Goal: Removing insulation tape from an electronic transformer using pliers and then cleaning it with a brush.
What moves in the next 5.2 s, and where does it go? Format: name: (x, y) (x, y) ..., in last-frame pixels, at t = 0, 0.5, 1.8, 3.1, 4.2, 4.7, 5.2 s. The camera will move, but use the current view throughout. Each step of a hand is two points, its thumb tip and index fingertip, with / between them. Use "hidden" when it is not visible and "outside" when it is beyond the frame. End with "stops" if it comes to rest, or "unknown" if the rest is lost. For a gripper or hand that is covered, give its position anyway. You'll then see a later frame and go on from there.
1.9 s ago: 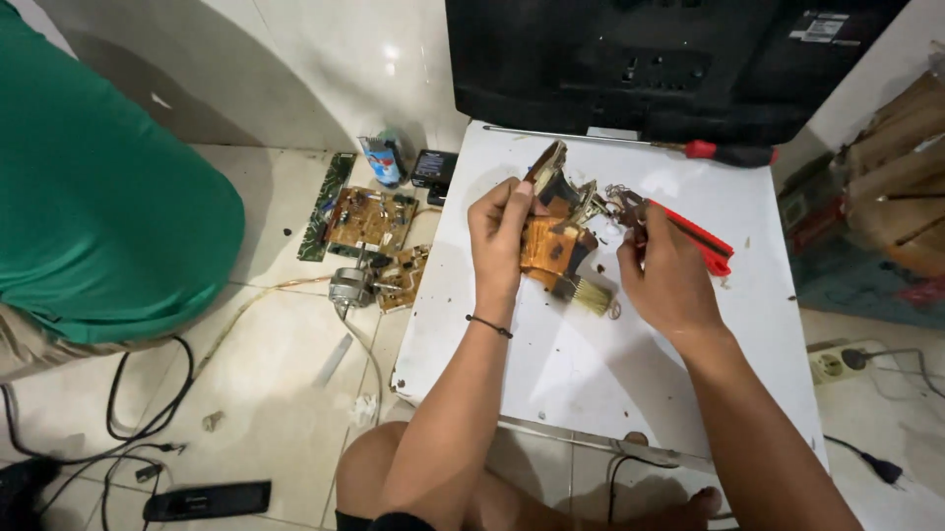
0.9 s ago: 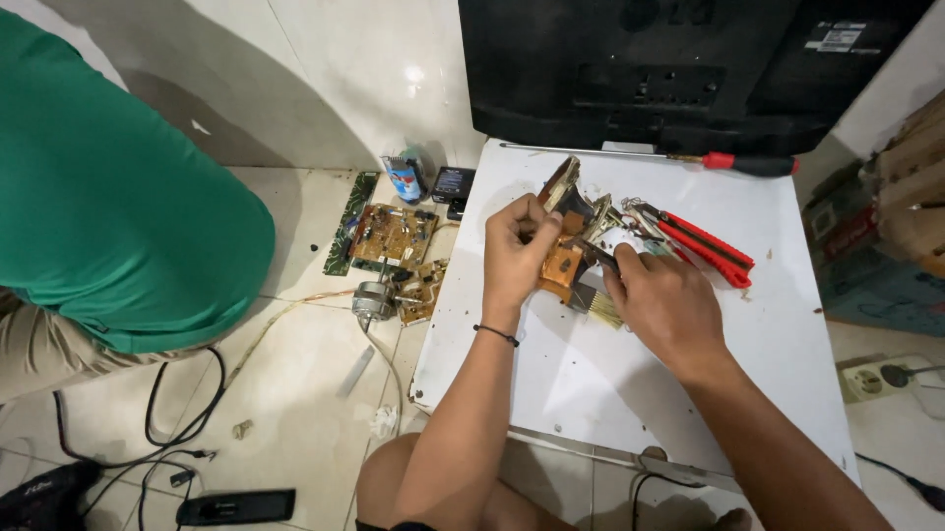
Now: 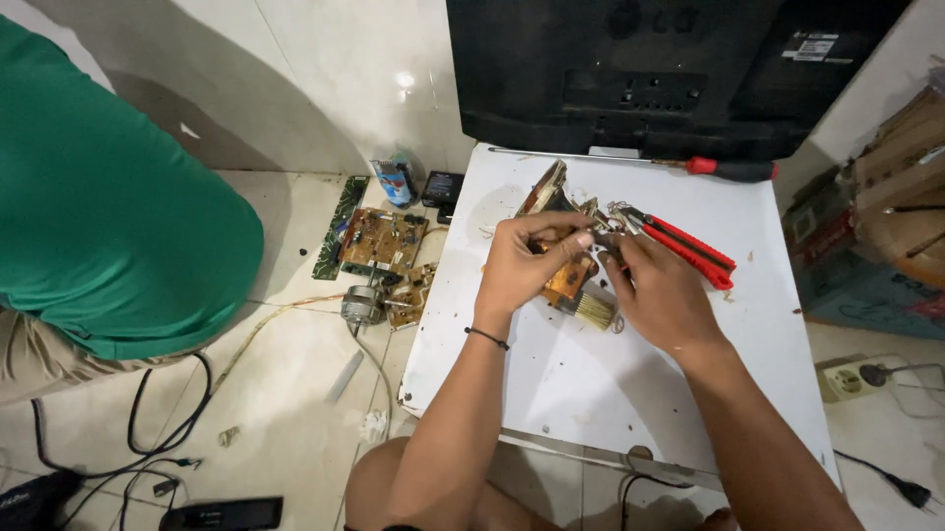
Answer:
copper-wound transformer coil: (561, 248) (562, 248) (562, 245) (561, 212) stops
red-handled pliers: (616, 257) (624, 265) (632, 265) (628, 220) (602, 230) (601, 238) (605, 241)
left hand: (593, 238)/(587, 222) (595, 245)/(598, 233) (589, 246)/(595, 233) (555, 160)/(569, 190) (545, 173)/(553, 203) (537, 170)/(554, 200) (536, 168)/(553, 196)
right hand: (606, 263)/(614, 249) (609, 264)/(612, 247) (614, 285)/(636, 302) (632, 229)/(638, 222) (608, 237)/(618, 217) (615, 246)/(622, 238) (609, 247)/(624, 244)

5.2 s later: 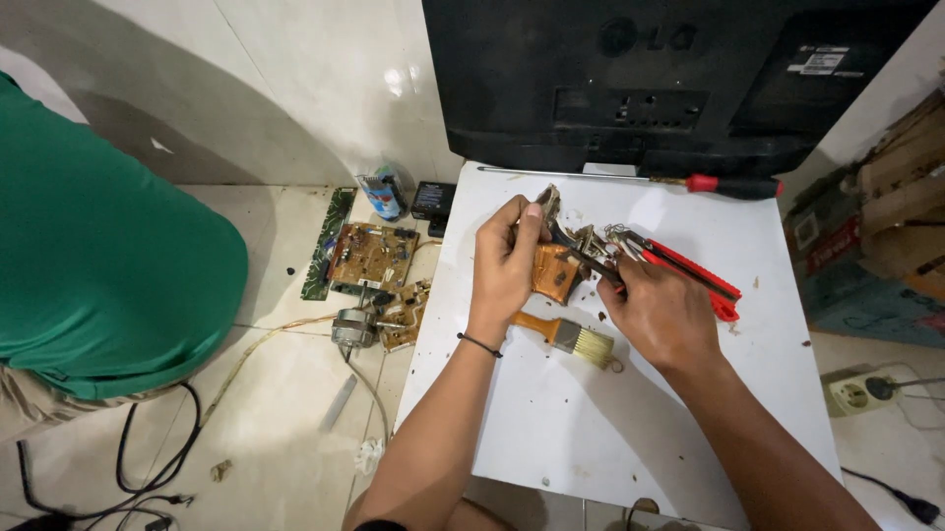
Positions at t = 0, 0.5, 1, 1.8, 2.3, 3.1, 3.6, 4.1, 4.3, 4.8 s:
red-handled pliers: (607, 273) (604, 287) (607, 293) (627, 274) (610, 293) (619, 281) (697, 221) (613, 251) (607, 253) (598, 257)
left hand: (531, 205)/(550, 234) (532, 207)/(545, 240) (532, 206)/(545, 239) (583, 254)/(580, 219) (607, 255)/(606, 236) (578, 226)/(580, 225) (591, 273)/(607, 258) (526, 195)/(544, 164) (513, 190)/(529, 159) (499, 189)/(515, 158)
right hand: (612, 279)/(627, 276) (590, 300)/(614, 313) (585, 312)/(620, 337) (601, 291)/(616, 335) (583, 290)/(589, 345) (597, 326)/(613, 319) (663, 240)/(660, 230) (631, 265)/(615, 228) (629, 264)/(608, 231) (619, 263)/(606, 237)

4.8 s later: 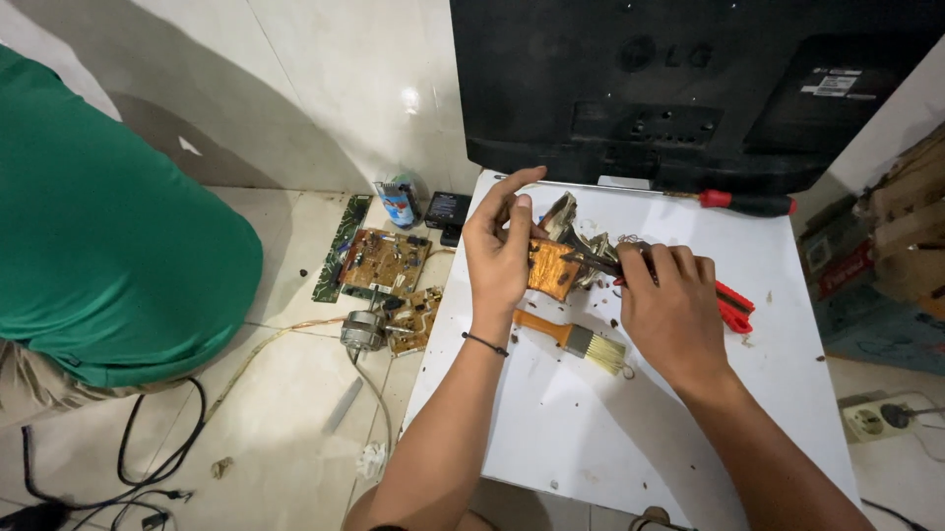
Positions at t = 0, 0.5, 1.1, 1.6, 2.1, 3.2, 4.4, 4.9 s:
copper-wound transformer coil: (555, 255) (556, 252) (553, 256) (549, 255) (562, 280) (563, 270) (548, 247) (549, 251)
red-handled pliers: (610, 267) (610, 271) (612, 279) (648, 263) (627, 297) (655, 260) (610, 265) (609, 271)
left hand: (520, 196)/(537, 167) (513, 200)/(531, 173) (514, 202)/(530, 171) (541, 204)/(547, 182) (609, 267)/(605, 241) (568, 216)/(581, 204) (509, 193)/(520, 176) (508, 197)/(518, 174)
right hand: (630, 274)/(619, 248) (619, 279)/(620, 262) (616, 293)/(614, 277) (628, 282)/(613, 272) (612, 314)/(603, 322) (637, 274)/(643, 267) (621, 273)/(633, 265) (619, 280)/(631, 286)

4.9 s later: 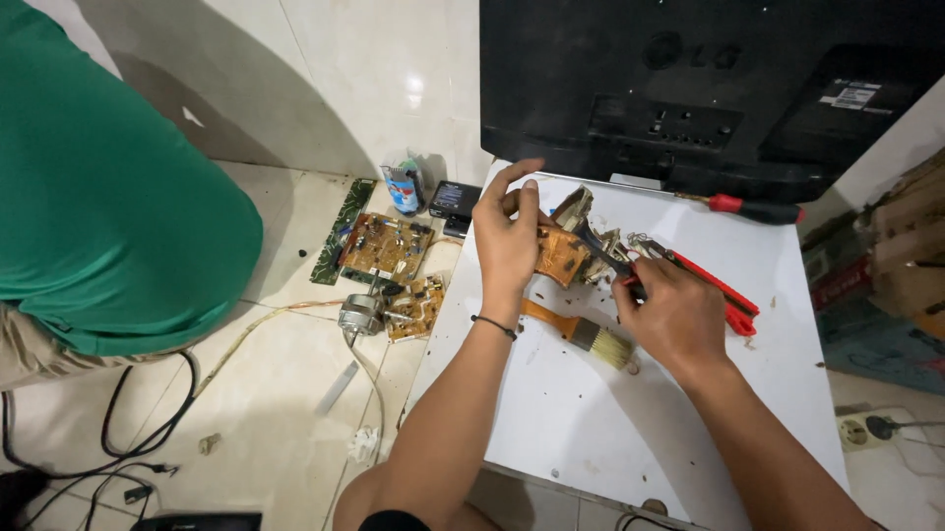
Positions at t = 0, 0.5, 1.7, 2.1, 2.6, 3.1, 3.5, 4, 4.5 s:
left hand: (527, 187)/(537, 164) (539, 188)/(551, 162) (545, 190)/(561, 166) (548, 190)/(563, 169) (549, 193)/(569, 170) (549, 198)/(571, 178) stops
right hand: (629, 278)/(642, 285) (641, 275)/(646, 246) (628, 285)/(633, 262) (625, 289)/(629, 262) (635, 287)/(634, 269) (635, 284)/(637, 257) (634, 292)/(632, 262) (628, 291)/(626, 265) (621, 296)/(623, 274)

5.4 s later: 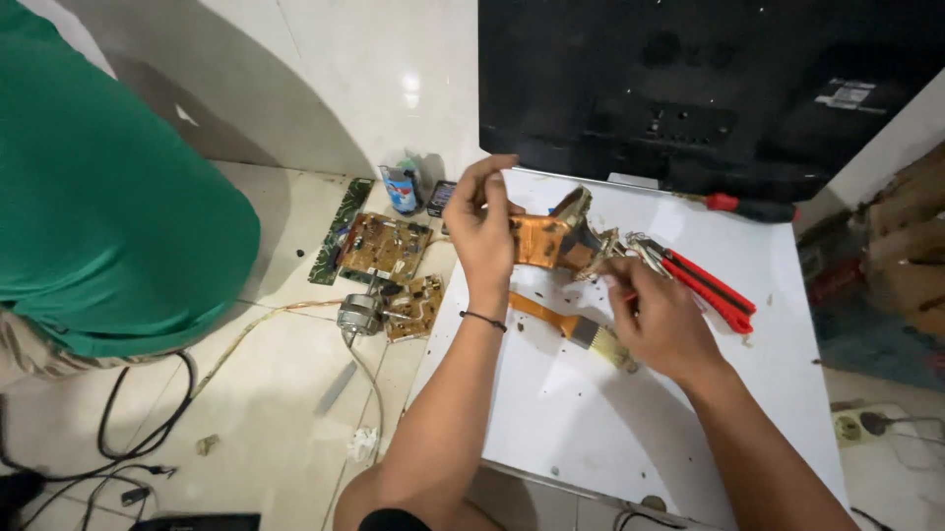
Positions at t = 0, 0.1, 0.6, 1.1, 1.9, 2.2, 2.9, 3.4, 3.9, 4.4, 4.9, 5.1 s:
copper-wound transformer coil: (551, 237) (557, 241) (575, 272) (578, 280) (584, 271) (591, 261) (598, 234) (603, 239) (589, 242) (573, 240) (571, 246) (569, 251)
red-handled pliers: (622, 283) (641, 270) (637, 288) (640, 293) (679, 251) (662, 262) (662, 254) (650, 251) (627, 264) (609, 268) (607, 284) (604, 298)
left hand: (494, 177)/(510, 159) (512, 179)/(526, 162) (624, 253)/(619, 225) (620, 254)/(611, 249) (584, 193)/(595, 220) (572, 184)/(596, 189) (583, 201)/(607, 188) (608, 199)/(624, 219) (598, 205)/(599, 236) (578, 207)/(582, 231) (577, 217)/(581, 242) (578, 223)/(582, 246)
right hand: (606, 290)/(608, 270) (619, 280)/(628, 253) (629, 297)/(612, 302) (633, 300)/(614, 309) (633, 276)/(639, 248) (621, 287)/(621, 281) (637, 252)/(633, 242) (665, 260)/(658, 222) (643, 275)/(632, 247) (627, 275)/(623, 250) (617, 290)/(612, 271) (604, 314)/(596, 297)

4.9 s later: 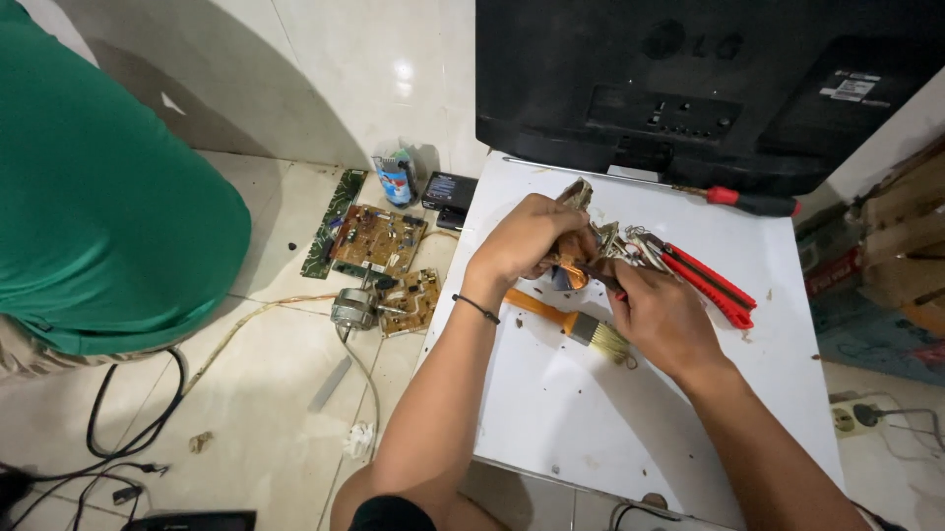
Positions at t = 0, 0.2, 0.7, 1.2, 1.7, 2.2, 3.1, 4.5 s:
red-handled pliers: (610, 283) (608, 298) (604, 307) (608, 281) (609, 281) (604, 282) (600, 295) (606, 281)
right hand: (620, 289)/(615, 270) (608, 314)/(599, 297) (583, 331)/(572, 332) (614, 297)/(613, 272) (611, 290)/(608, 264) (616, 292)/(612, 270) (579, 305)/(582, 310) (626, 297)/(624, 270)

